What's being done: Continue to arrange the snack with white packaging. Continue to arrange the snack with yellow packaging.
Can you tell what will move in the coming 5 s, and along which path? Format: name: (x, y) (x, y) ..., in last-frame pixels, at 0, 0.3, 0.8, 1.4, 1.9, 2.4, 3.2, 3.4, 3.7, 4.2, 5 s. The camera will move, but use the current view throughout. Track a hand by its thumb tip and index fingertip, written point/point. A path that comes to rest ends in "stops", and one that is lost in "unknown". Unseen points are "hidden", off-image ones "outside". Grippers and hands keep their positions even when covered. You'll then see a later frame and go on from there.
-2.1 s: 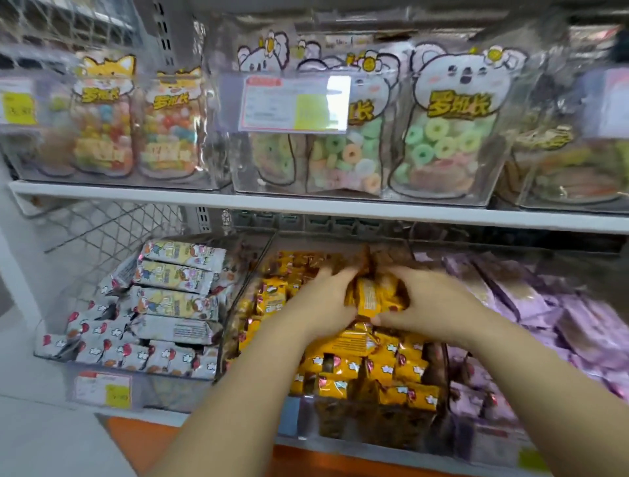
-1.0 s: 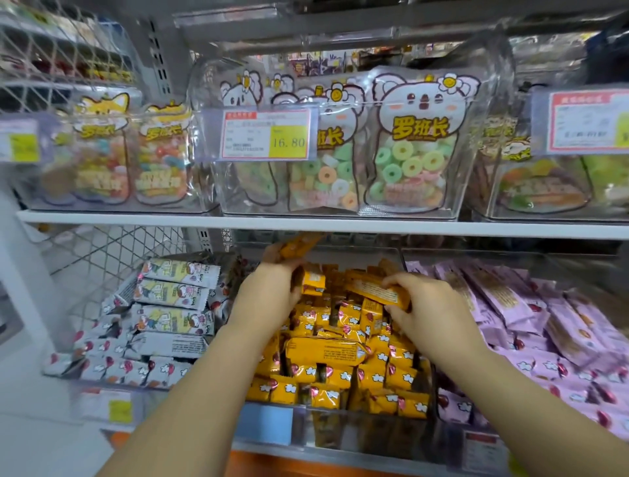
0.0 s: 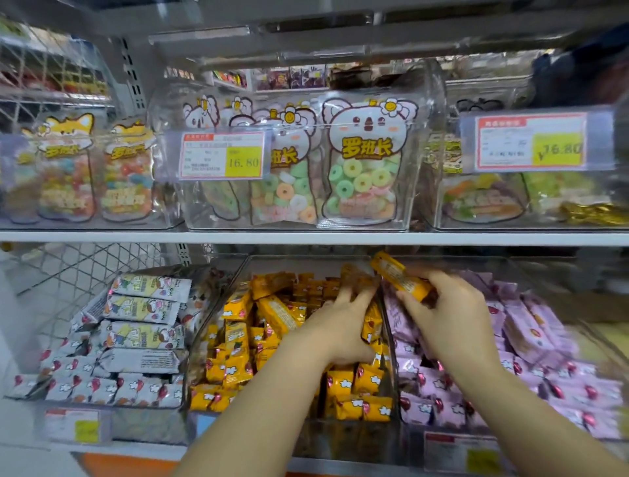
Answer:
yellow snack bar: (301, 360) (301, 360) (301, 360) (301, 360) (293, 361) (301, 320) (306, 304) (305, 301) hidden hidden hidden
yellow snack bar: (398, 275) (403, 278) (382, 286) (355, 306) (355, 306) hidden hidden hidden hidden hidden hidden
yellow snack bar: hidden (355, 304) (312, 297) (293, 305) (293, 305) hidden hidden hidden hidden hidden hidden
bunch of white snack bars: (143, 323) (143, 323) (143, 323) (143, 323) (143, 323) (143, 323) (143, 323) (143, 323) (143, 323) (142, 322) (158, 312)
white snack bar: (88, 310) (88, 310) (88, 310) (88, 310) (88, 310) (88, 310) (88, 310) (88, 310) (88, 310) (71, 314) (41, 322)
left hand: (372, 354)/(379, 277) (354, 316)/(360, 290) (314, 305)/(310, 274) (294, 367)/(305, 329) (255, 333)/(268, 315) (261, 369)/(264, 333) (311, 317)/(311, 291) (306, 320)/(307, 286) (242, 314)/(258, 305) (93, 317)/(112, 294) (25, 355)/(40, 329)
right hand: (400, 293)/(408, 277) (403, 293)/(411, 277) (380, 298)/(385, 274) (324, 355)/(315, 322) (306, 367)/(305, 326) (316, 340)/(318, 314) (329, 329)/(325, 302) (324, 323)/(320, 301) (248, 309)/(244, 290) (134, 367)/(120, 298) (120, 355)/(157, 286)

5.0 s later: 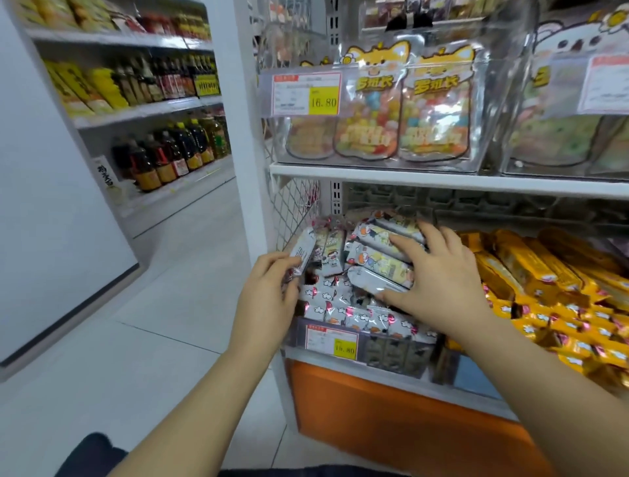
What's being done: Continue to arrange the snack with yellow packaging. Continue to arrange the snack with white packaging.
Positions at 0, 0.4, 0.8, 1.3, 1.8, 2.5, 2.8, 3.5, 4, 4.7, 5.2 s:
yellow snack bar: hidden hidden hidden hidden hidden (350, 253) (350, 253) (350, 253) (335, 222) (467, 258) (594, 318)
bunch of white snack bars: (381, 256) (381, 252) (370, 251) (374, 254) (381, 262) (383, 254) (380, 252) (379, 250) (376, 249) (384, 245) (390, 241)
white snack bar: (301, 252) (298, 272) (299, 251) (323, 258) (300, 263) hidden hidden hidden hidden (297, 267) (297, 267)
left hand: (291, 278)/(297, 257) (305, 303)/(305, 285) (313, 283)/(317, 264) (335, 285)/(341, 262) (316, 287)/(318, 268) (330, 254)/(344, 240) (322, 238)/(335, 225) (345, 242)/(348, 245) (312, 202)/(318, 203) (420, 239)/(426, 228) (538, 326)/(555, 303)
right hand: (372, 290)/(392, 230) (372, 286)/(397, 233) (358, 276)/(375, 222) (371, 257)/(387, 218) (378, 275)/(402, 235) (379, 259)/(407, 232) (378, 254)/(406, 227) (376, 251)/(400, 220) (364, 251)/(387, 217) (474, 292)/(485, 257) (626, 348)/(618, 307)

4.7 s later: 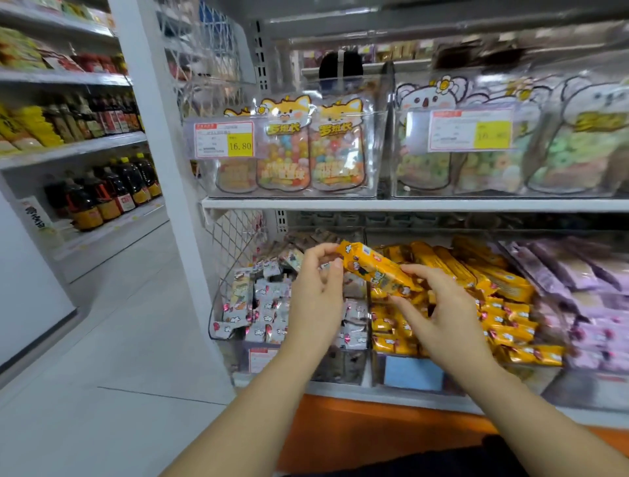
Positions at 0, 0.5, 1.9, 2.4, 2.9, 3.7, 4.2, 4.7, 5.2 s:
yellow snack bar: (377, 269) (480, 307) hidden hidden (471, 307) stops
yellow snack bar: hidden hidden (255, 266) (255, 266) (255, 266) (255, 266) (256, 261) (258, 255) (259, 248)
bunch of white snack bars: (316, 264) (319, 261) (319, 261) (319, 261) (319, 261) (282, 273) (283, 269) (288, 264) (280, 265)
white snack bar: (239, 292) (239, 292) (249, 286) (241, 296) (269, 278) hidden hidden hidden hidden
white snack bar: hidden hidden hidden (264, 251) (281, 241) (280, 263) (286, 265) stops
left hand: (339, 257)/(344, 246) (445, 320)/(457, 300) (260, 306)/(259, 280) (249, 303)/(253, 284) (280, 300)/(282, 277) (257, 278)/(270, 266) (252, 258)/(257, 250) (251, 261)/(251, 253) (243, 241)/(255, 240)
right hand: (389, 297)/(395, 267) (513, 330)/(503, 296) (262, 268)/(245, 249) (265, 249)/(266, 245) (294, 254)/(293, 243) (287, 303)/(287, 279) (289, 303)/(289, 278) (291, 302)/(291, 276) (289, 305)/(289, 282)

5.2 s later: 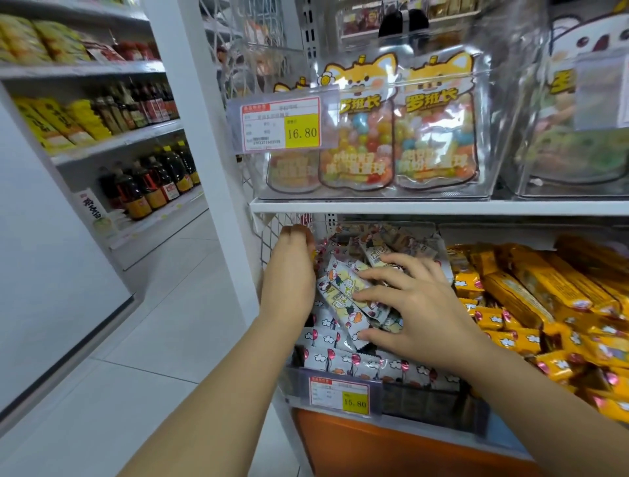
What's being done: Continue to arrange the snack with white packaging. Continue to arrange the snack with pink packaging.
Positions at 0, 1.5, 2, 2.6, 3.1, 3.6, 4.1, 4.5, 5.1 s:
yellow snack bar: (314, 256) (425, 294) (531, 332) stops
pink snack bar: (314, 252) (314, 252) (314, 252) (314, 252) (314, 252) (310, 253) (311, 244) (315, 258) outside
bunch of white snack bars: (354, 293) (455, 393) (455, 393) (377, 315) (385, 296) stops
white snack bar: (349, 280) hidden (326, 314) (332, 314) (321, 306) stops
left hand: (295, 247)/(309, 246) (384, 279)/(392, 268) (471, 354)/(481, 326) (310, 300)/(329, 289) (260, 271)/(250, 251) (274, 280)/(251, 252) (274, 285)/(251, 250) (288, 298)/(268, 255) outside
right hand: (357, 332)/(352, 299) (434, 321)/(433, 278) (541, 357)/(563, 341) (385, 300)/(388, 289) (307, 242)/(307, 237) (314, 246)/(318, 254) (322, 226)/(318, 234) (349, 239)/(346, 244) outside

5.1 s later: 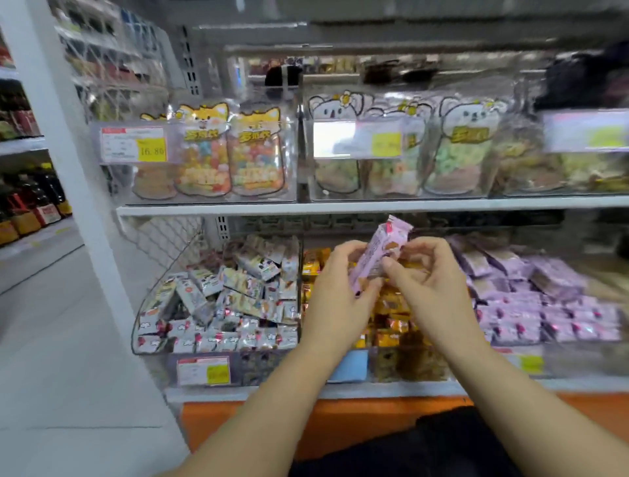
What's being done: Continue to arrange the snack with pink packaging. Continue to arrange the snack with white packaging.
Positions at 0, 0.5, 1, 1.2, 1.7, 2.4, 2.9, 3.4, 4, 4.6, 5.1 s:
pink snack bar: (379, 252) (521, 278) (532, 292) (536, 297) stops
pink snack bar: hidden hidden hidden hidden hidden (198, 256) (220, 251) (217, 248) (212, 245) (202, 238) (174, 247)
bunch of white snack bars: (244, 285) (244, 285) (244, 285) (244, 285) (244, 285) (248, 281) (252, 281) (254, 282) (257, 285) (262, 288) (257, 283)
white snack bar: (195, 300) (195, 300) (195, 300) (195, 300) (200, 297) (208, 293) (194, 299) stops
left hand: (379, 278)/(374, 245) (476, 321)/(479, 294) (468, 317)/(476, 297) (435, 305)/(442, 287) (254, 292)/(266, 279) (208, 286)/(214, 272) (206, 256)/(220, 254) (207, 257)/(216, 263) (198, 246)/(208, 244) (177, 239)/(182, 231) (168, 252)/(179, 250)
right hand: (384, 257)/(402, 248) (526, 287)/(531, 274) (532, 306)/(518, 285) (469, 292)/(458, 273) (289, 283)/(280, 267) (223, 287)/(245, 252) (233, 279)/(249, 252) (233, 279)/(250, 253) (233, 277)/(250, 253) (232, 279)/(249, 254) (224, 275)/(242, 248)

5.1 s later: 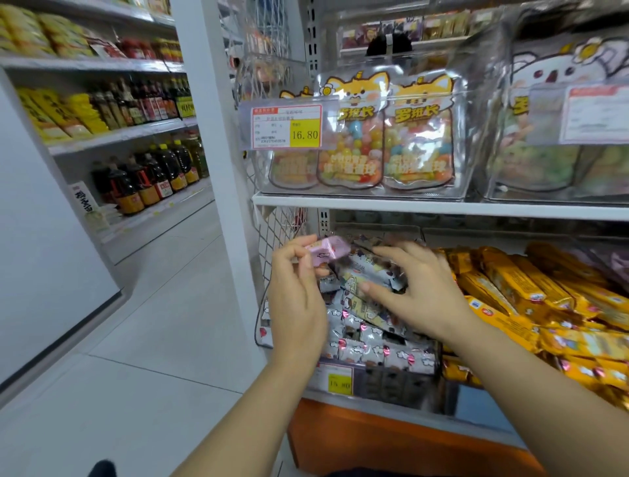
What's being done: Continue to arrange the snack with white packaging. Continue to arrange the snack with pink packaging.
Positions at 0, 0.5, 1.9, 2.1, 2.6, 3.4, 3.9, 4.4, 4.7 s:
pink snack bar: (325, 251) (508, 280) outside outside hidden hidden hidden hidden hidden
bunch of white snack bars: (369, 283) (346, 281) (346, 281) (346, 281) (383, 286) (379, 307) (382, 287) stops
white snack bar: (311, 297) (311, 297) (311, 297) (311, 297) (326, 294) (350, 289) (316, 265) (326, 281) hidden
white snack bar: (326, 277) (326, 277) (326, 277) (326, 277) (344, 279) (374, 282) (359, 267) (357, 273) (369, 282)
left hand: (306, 251)/(319, 251) (440, 257)/(449, 245) outside (598, 322)/(619, 321) (354, 298)/(362, 286) (350, 295)/(353, 256) (318, 269)/(320, 240) (336, 275)/(335, 246) (355, 282)/(375, 255)
right hand: (359, 281)/(368, 247) (502, 304)/(503, 265) outside outside (398, 294)/(404, 251) (360, 292)/(358, 249) (390, 259)/(387, 257) (375, 257)/(379, 255) (431, 251)/(440, 227)

